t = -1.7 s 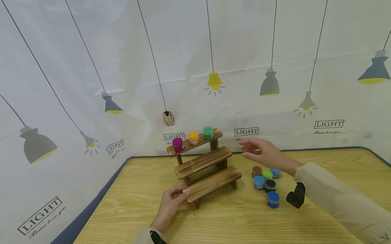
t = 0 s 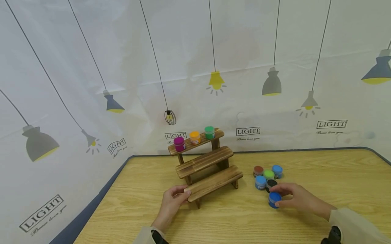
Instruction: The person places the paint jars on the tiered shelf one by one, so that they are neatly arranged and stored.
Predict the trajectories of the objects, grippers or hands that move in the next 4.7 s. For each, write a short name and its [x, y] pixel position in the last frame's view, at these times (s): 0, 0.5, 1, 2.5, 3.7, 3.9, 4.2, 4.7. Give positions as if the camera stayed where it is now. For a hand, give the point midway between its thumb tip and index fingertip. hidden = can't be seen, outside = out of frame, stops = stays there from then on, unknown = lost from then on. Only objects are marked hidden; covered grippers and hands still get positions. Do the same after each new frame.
dark blue paint jar: [275, 199] [278, 200] [283, 197] [284, 184] [280, 176] [274, 177] [261, 176] [236, 170]
right hand: [268, 193] [272, 193] [276, 191] [277, 179] [274, 170] [268, 170] [256, 170] [232, 167]

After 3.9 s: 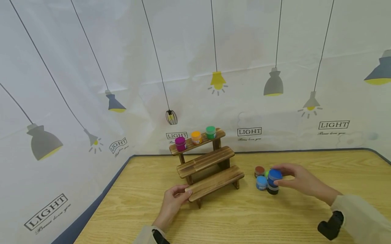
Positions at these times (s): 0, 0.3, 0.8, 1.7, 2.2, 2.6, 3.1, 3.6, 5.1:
dark blue paint jar: [275, 178] [262, 176] [237, 170] [196, 164] [190, 165] stops
right hand: [269, 171] [257, 170] [233, 167] [194, 160] [189, 162] [188, 162] [188, 163] [192, 161] [265, 157]

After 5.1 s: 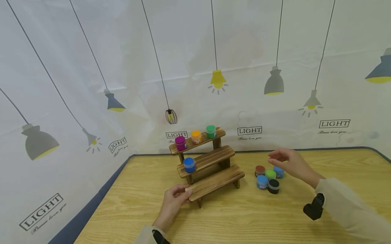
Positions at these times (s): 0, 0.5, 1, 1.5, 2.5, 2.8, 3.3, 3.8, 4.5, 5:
light blue paint jar: [279, 171] [279, 171] [279, 170] [279, 171] [284, 178] [284, 179] [285, 179] [289, 175] [272, 175] [249, 177]
right hand: [265, 156] [276, 160] [274, 165] [273, 168] [278, 176] [277, 177] [277, 176] [281, 171] [265, 170] [244, 172]

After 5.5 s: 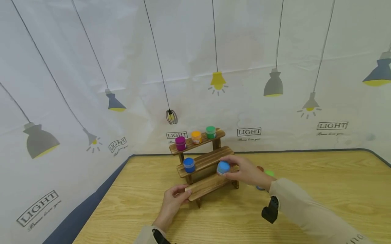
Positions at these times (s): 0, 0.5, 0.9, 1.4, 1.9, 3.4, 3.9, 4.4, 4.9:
light blue paint jar: [223, 168] [211, 160] [206, 156] stops
right hand: [220, 165] [208, 157] [204, 154] [202, 156] [203, 155] [236, 156] [260, 162] [270, 172] [269, 180]

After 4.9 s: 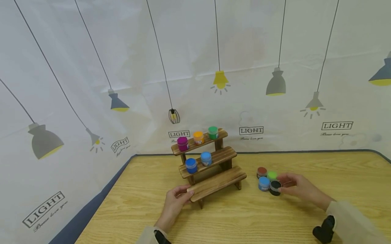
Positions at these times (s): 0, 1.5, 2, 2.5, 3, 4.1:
black paint jar: [276, 188] [277, 189] [282, 188] [283, 188] [283, 189] [262, 175]
right hand: [272, 180] [271, 184] [276, 184] [275, 182] [276, 183] [256, 170]

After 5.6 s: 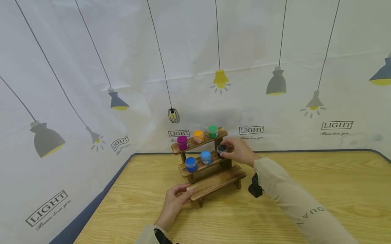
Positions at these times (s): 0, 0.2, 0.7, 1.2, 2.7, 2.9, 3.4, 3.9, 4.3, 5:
right hand: [220, 148] [220, 149] [219, 147] [221, 146] [267, 165] [268, 166] [266, 170] [265, 171] [267, 174] [268, 177]

